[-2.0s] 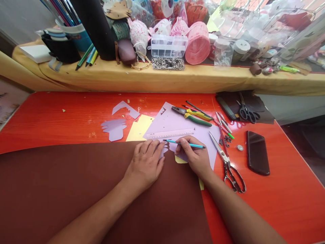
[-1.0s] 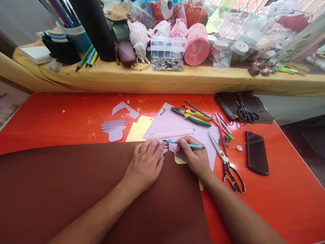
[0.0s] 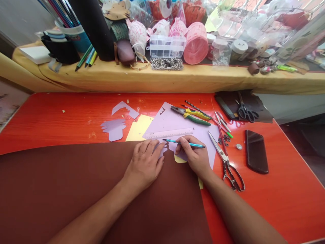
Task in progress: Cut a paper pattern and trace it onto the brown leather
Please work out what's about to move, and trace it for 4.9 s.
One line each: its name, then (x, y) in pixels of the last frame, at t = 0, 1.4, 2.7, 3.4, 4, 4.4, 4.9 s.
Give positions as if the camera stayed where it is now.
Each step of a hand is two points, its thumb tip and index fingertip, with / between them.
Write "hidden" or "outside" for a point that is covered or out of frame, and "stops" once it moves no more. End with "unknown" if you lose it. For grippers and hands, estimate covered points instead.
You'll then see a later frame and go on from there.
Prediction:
right hand: (181, 137)/(177, 144) (180, 138)/(177, 145) (182, 139)/(177, 142) (175, 142)/(172, 147) stops

